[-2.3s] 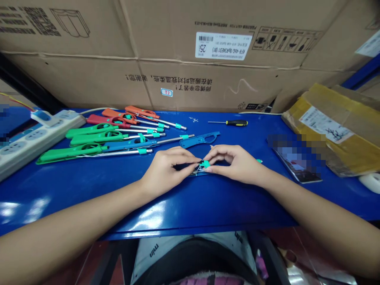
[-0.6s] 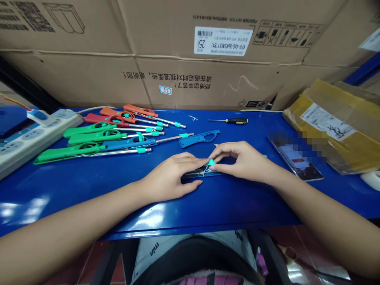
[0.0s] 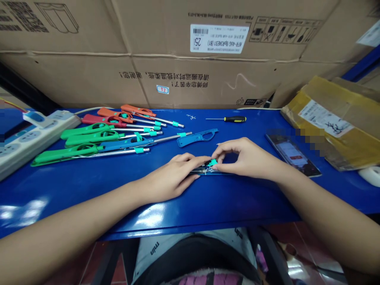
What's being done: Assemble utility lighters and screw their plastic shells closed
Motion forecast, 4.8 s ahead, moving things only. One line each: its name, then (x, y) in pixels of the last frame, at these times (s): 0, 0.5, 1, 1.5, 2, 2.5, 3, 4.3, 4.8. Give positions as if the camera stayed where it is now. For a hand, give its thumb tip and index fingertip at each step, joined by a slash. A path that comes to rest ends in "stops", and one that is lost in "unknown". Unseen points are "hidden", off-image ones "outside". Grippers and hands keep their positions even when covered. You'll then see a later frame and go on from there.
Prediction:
left hand: (198, 176)/(212, 159) (198, 176)/(212, 160) (194, 175)/(212, 162) (195, 174)/(212, 162) (195, 175)/(211, 163) (197, 175)/(208, 161) (197, 174)/(209, 166) (200, 168)/(201, 166) (199, 164)/(199, 162)
right hand: (214, 167)/(213, 163) (213, 169)/(214, 165) (217, 163)/(216, 160) (217, 166)/(218, 169) (217, 165)/(220, 169) (219, 168)/(225, 172) (219, 167)/(224, 172) (206, 174)/(206, 168) (212, 166)/(212, 168)

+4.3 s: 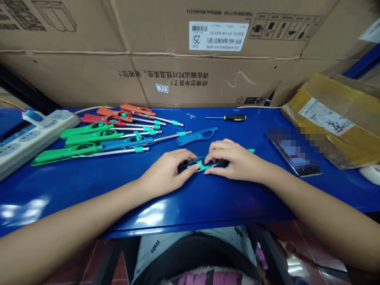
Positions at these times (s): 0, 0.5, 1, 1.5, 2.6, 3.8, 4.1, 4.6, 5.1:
left hand: (200, 167)/(200, 165) (198, 163)/(198, 161) (197, 162)/(197, 160) (199, 163)/(199, 161) (199, 166)/(202, 161) (201, 168)/(203, 163) (200, 164)/(204, 162) (200, 158)/(202, 162) (203, 167)/(204, 163)
right hand: (205, 172)/(206, 167) (212, 165)/(211, 167) (213, 166)/(212, 167) (207, 164)/(207, 167) (207, 170)/(205, 166) (206, 169)/(201, 165) (207, 166)/(196, 161) stops

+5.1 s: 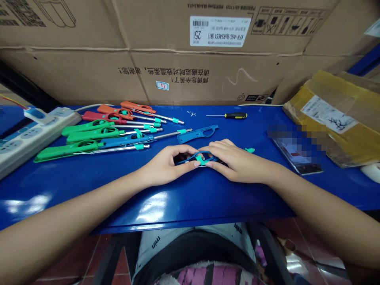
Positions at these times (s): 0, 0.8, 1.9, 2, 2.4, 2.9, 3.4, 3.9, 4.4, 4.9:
left hand: (203, 164)/(204, 160) (202, 165)/(203, 155) (196, 165)/(200, 147) (196, 165)/(200, 147) (198, 166)/(203, 150) (198, 166)/(203, 150) (199, 159)/(204, 152) (199, 159)/(205, 153) (200, 160)/(201, 155) (200, 159)/(201, 152)
right hand: (206, 165)/(197, 157) (201, 162)/(204, 162) (208, 155)/(202, 152) (207, 158)/(201, 153) (209, 157)/(201, 154) (210, 158)/(202, 155) (210, 159)/(201, 156) (207, 161)/(201, 157) (205, 165)/(199, 156) (207, 161)/(203, 160)

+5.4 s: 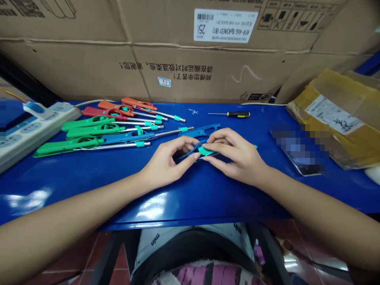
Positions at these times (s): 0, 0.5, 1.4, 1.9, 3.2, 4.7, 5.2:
open blue utility lighter with teal trigger: (205, 151) (206, 153) (206, 157) (206, 158) (207, 159) (208, 151) (208, 152)
left hand: (200, 157)/(202, 147) (201, 160)/(204, 149) (202, 162)/(203, 152) (202, 162)/(205, 152) (208, 167)/(203, 159) (203, 159)/(205, 151) (203, 159)/(204, 152)
right hand: (208, 158)/(203, 152) (205, 153)/(206, 152) (205, 157)/(204, 158) (205, 158)/(206, 161) (203, 163)/(212, 160) (213, 155)/(207, 149) (212, 155)/(207, 150)

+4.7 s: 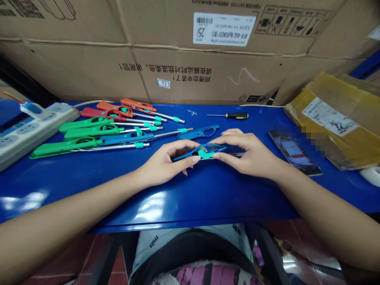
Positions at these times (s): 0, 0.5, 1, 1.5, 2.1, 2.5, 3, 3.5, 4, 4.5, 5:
left hand: (203, 160)/(204, 152) (202, 160)/(203, 154) (202, 159)/(205, 153) (202, 153)/(205, 151) (206, 154)/(211, 150) (208, 159)/(207, 156) (203, 160)/(204, 154) (205, 152)/(202, 152) (206, 149)/(199, 149) (203, 149)/(200, 154) (203, 148)/(199, 157)
right hand: (212, 156)/(206, 150) (211, 157)/(206, 151) (211, 155)/(206, 151) (208, 150)/(205, 147) (208, 151)/(204, 151) (206, 156)/(206, 153) (208, 159)/(207, 151) (208, 153)/(205, 140) (212, 152)/(213, 152) stops

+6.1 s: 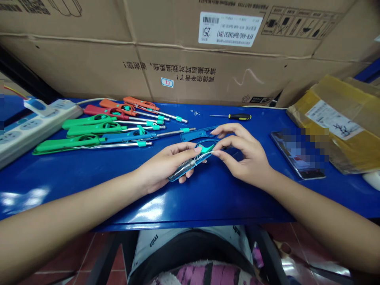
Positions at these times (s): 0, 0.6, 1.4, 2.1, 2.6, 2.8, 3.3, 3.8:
left hand: (205, 148)/(201, 158) (207, 150)/(200, 158) (206, 159)/(204, 152) (206, 159)/(207, 153) (207, 160)/(207, 154) (206, 159)/(205, 152) (201, 156)/(201, 154) (198, 156)/(200, 149)
right hand: (215, 152)/(216, 154) (215, 155)/(216, 157) (215, 156)/(211, 156) (217, 158)/(212, 158) (214, 158)/(213, 148) (213, 157)/(212, 150) (217, 164)/(207, 147) (213, 158)/(212, 157)

